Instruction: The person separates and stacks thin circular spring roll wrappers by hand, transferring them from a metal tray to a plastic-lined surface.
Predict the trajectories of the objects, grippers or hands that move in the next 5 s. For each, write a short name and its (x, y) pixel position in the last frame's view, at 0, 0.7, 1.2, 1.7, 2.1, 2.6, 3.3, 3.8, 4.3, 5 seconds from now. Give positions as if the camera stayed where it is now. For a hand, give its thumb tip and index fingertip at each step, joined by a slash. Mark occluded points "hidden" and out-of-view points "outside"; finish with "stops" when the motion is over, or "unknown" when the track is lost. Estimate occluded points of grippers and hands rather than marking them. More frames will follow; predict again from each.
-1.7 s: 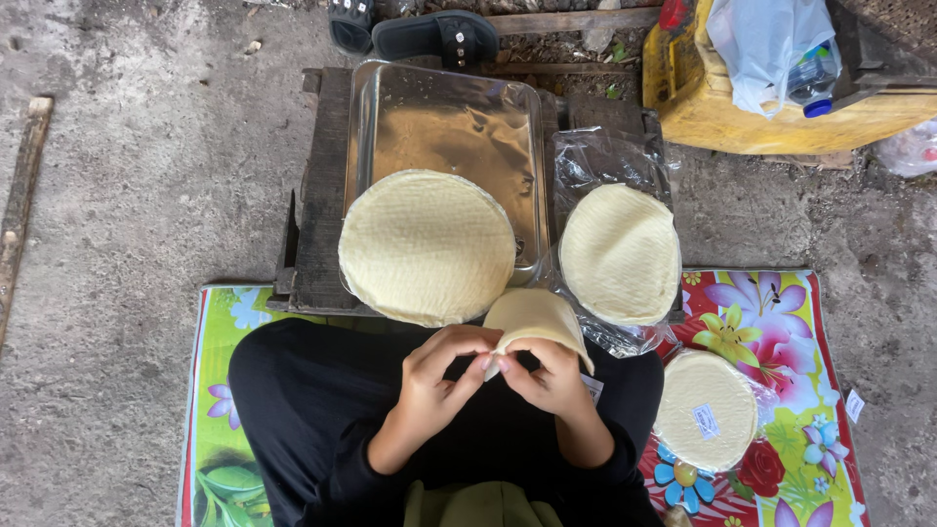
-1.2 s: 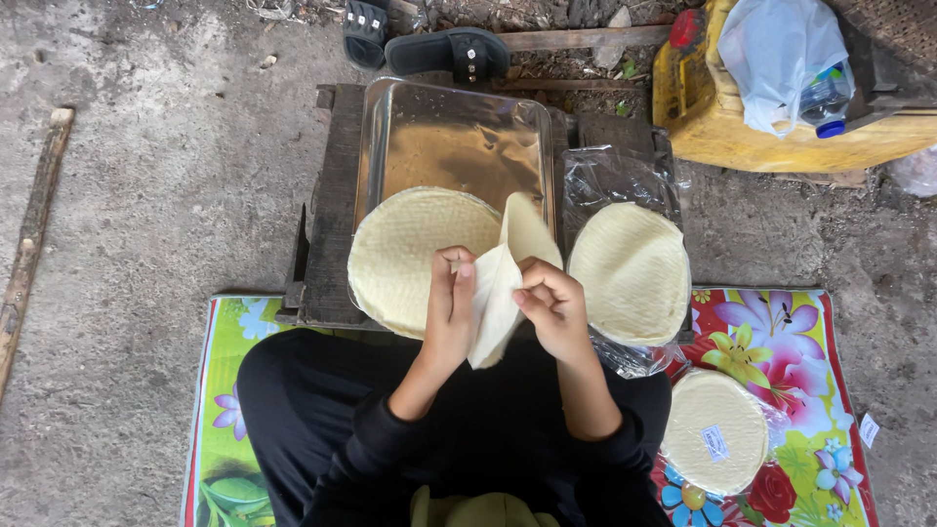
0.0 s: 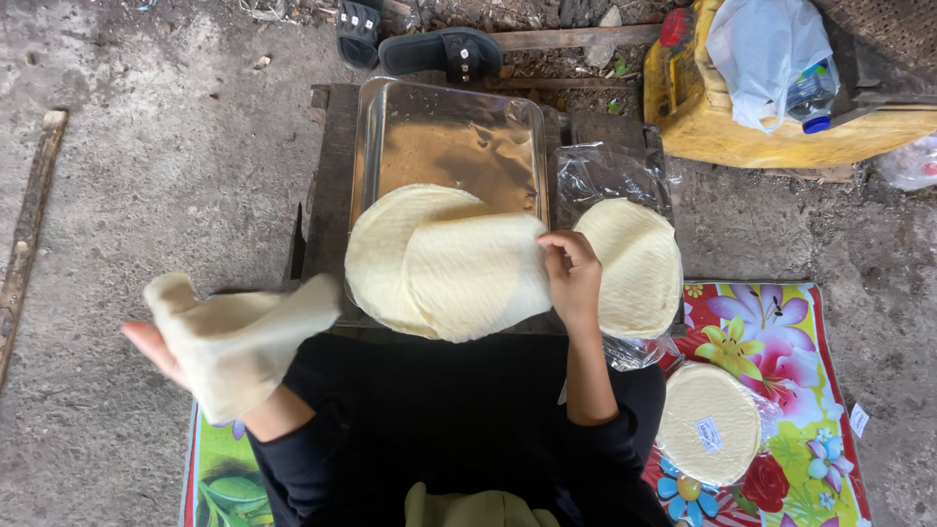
thin round spring roll wrapper: (237, 340) (458, 386) (644, 334) (632, 268) stops
thin round spring roll wrapper: (474, 274) (486, 272) (486, 272) (486, 272) (486, 272) (492, 279) (503, 321) (489, 335) (494, 341) (503, 324)
left hand: (158, 323)/(188, 289) (438, 378)/(458, 332) (600, 302)/(608, 273) (586, 225)/(587, 211) (510, 254)/(516, 235) (431, 314)/(412, 300) (468, 360)/(470, 347) (480, 365)/(473, 352) (495, 370)/(478, 349) (481, 337)/(480, 314)
right hand: (551, 248)/(545, 236) (511, 338)/(489, 323) (687, 319)/(687, 306) (670, 248)/(679, 237) (681, 267)/(713, 246) (469, 330)/(471, 308) (471, 396)/(494, 363) (491, 379)/(493, 362) (501, 364)/(500, 358) (532, 305)/(525, 304)

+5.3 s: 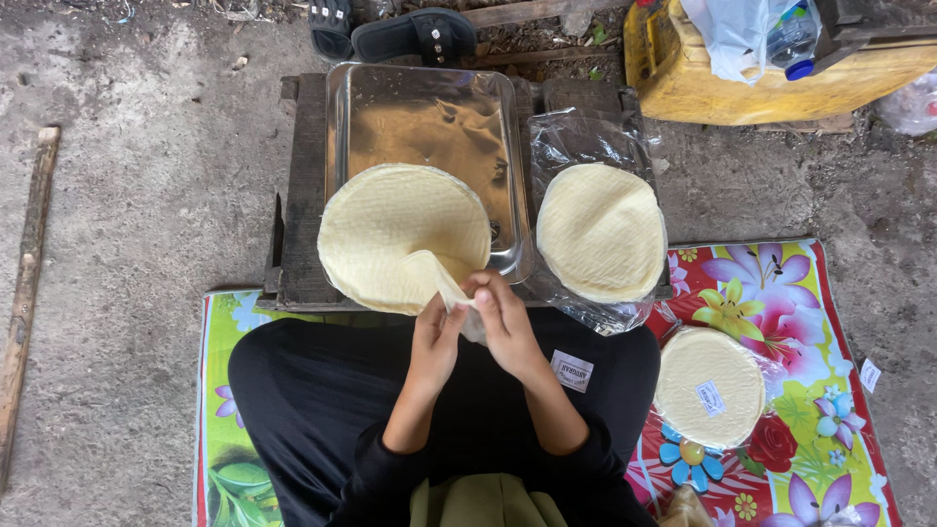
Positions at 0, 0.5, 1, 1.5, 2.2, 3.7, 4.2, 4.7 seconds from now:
thin round spring roll wrapper: (457, 290) (506, 294) (486, 323) (516, 269) (570, 252) (594, 259) (592, 240) (603, 237)
thin round spring roll wrapper: (451, 302) (487, 308) (476, 331) (462, 295) (450, 293) (386, 298) stops
left hand: (461, 305)/(467, 295) (457, 305)/(473, 288) (465, 302)/(463, 300) (418, 296)/(446, 289) (369, 296)/(400, 286) (356, 285)/(368, 276) (365, 285)/(377, 275) (366, 285)/(380, 276)
right hand: (476, 291)/(469, 282) (522, 259)/(514, 266) (480, 288)/(487, 284) (549, 236)/(547, 240) (633, 202)/(634, 212) (603, 194)/(599, 183) (600, 179)/(596, 168) (634, 200)/(644, 170)

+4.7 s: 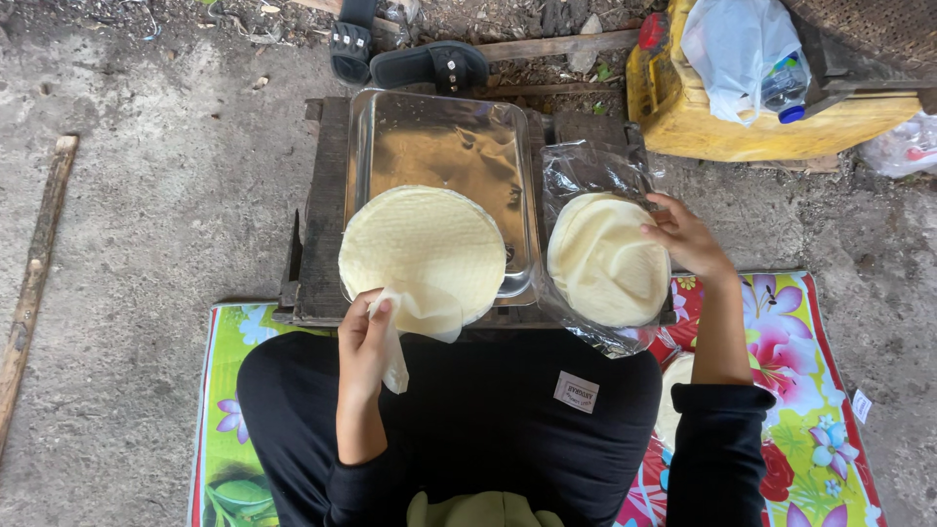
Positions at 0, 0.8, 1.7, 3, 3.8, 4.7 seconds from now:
thin round spring roll wrapper: (410, 318) (413, 320) (411, 319) (517, 390) (628, 243) (615, 263)
left hand: (386, 301)/(398, 293) (398, 302)/(409, 296) (401, 304)/(412, 297) (498, 369)/(504, 364) (611, 256)/(603, 258) (521, 306)/(529, 295)
right hand: (642, 227)/(650, 198) (636, 217)/(645, 194) (568, 217)/(567, 205) (547, 383)/(546, 373) (682, 253)/(685, 238) (693, 301)/(693, 286)

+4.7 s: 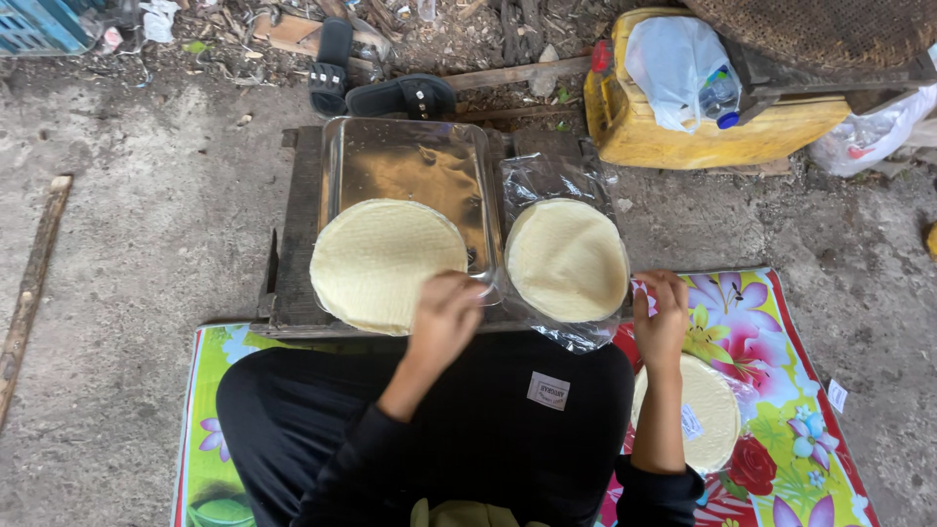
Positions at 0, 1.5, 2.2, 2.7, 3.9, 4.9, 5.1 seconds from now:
thin round spring roll wrapper: (387, 263) (441, 272) (598, 305) (466, 307) (427, 309) stops
left hand: (474, 302)/(479, 290) (431, 332)/(406, 300) (418, 331)/(403, 293) (444, 352)/(436, 321) (409, 362)/(412, 351) (419, 375)/(414, 351) (414, 375)/(407, 353)
right hand: (642, 289)/(639, 275) (447, 288)/(441, 284) (614, 304)/(622, 287) (485, 313)/(471, 290) (411, 376)/(422, 353) (423, 367)/(421, 354) (423, 368)/(421, 359)

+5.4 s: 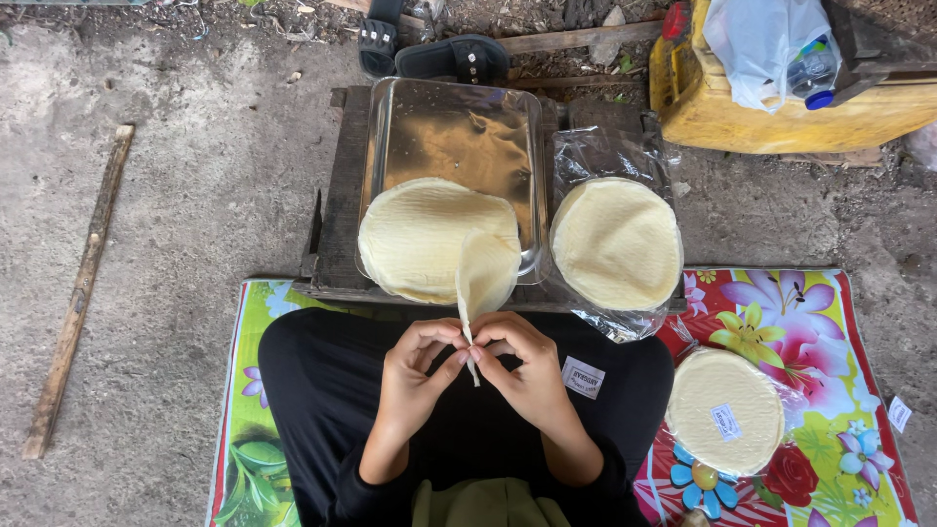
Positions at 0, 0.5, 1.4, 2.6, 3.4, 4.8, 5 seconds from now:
thin round spring roll wrapper: (483, 285) (475, 290) (481, 299) (476, 300) (476, 310) (480, 303) (480, 315)
left hand: (467, 356)/(458, 333) (438, 330)/(431, 317) (431, 325)/(423, 315) (454, 325)/(452, 316) (448, 319)/(444, 313) (466, 324)/(467, 311) (457, 320)/(459, 314)
right hand: (472, 348)/(474, 342) (495, 323)/(490, 324) (478, 329)/(482, 326) (473, 323)/(476, 315) (482, 316)/(485, 311) (474, 325)/(479, 318) (491, 320)/(492, 317)

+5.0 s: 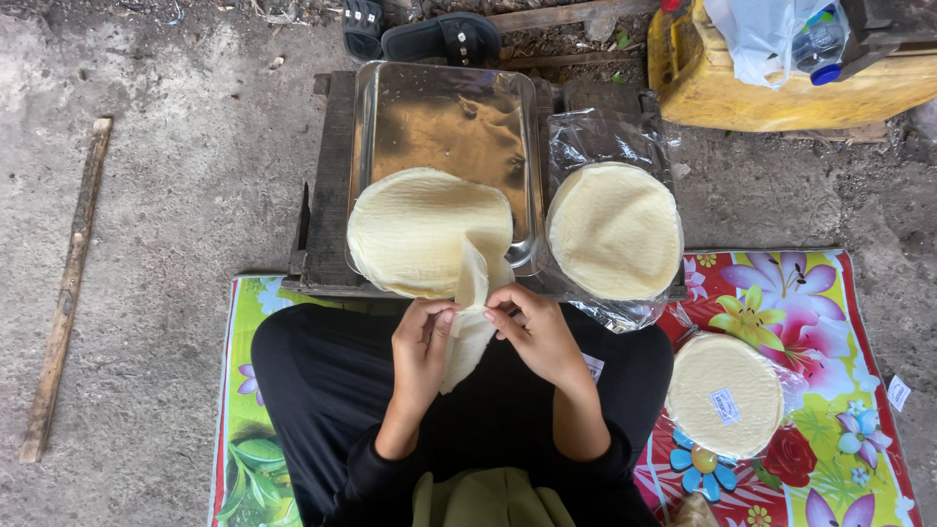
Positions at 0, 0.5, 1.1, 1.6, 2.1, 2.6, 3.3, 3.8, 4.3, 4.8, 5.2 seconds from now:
thin round spring roll wrapper: (474, 306) (476, 306) (471, 295) (477, 319) (473, 317) (494, 319) (570, 311) (617, 220) (620, 219) (621, 228) (619, 237)
thin round spring roll wrapper: (460, 337) (466, 335) (460, 334) (452, 329) (451, 327) (434, 328) (332, 362) (332, 352) (388, 347) (392, 357) (402, 357)
left hand: (451, 312)/(453, 306) (463, 317)/(456, 308) (458, 318)/(456, 301) (436, 305)/(433, 303) (426, 299)/(423, 301) (411, 314)/(431, 305) (239, 364)/(275, 343) (259, 353)/(290, 316) (332, 320)/(368, 284) (344, 329)/(373, 304) (366, 327)/(390, 321)
right hand: (486, 312)/(487, 308) (478, 316)/(478, 308) (464, 325)/(469, 308) (491, 304)/(499, 299) (454, 303)/(469, 282) (513, 267)/(514, 288) (654, 265)/(641, 257) (582, 204)/(579, 197) (572, 252)/(574, 237) (633, 284)/(636, 273) (624, 309)/(628, 287)

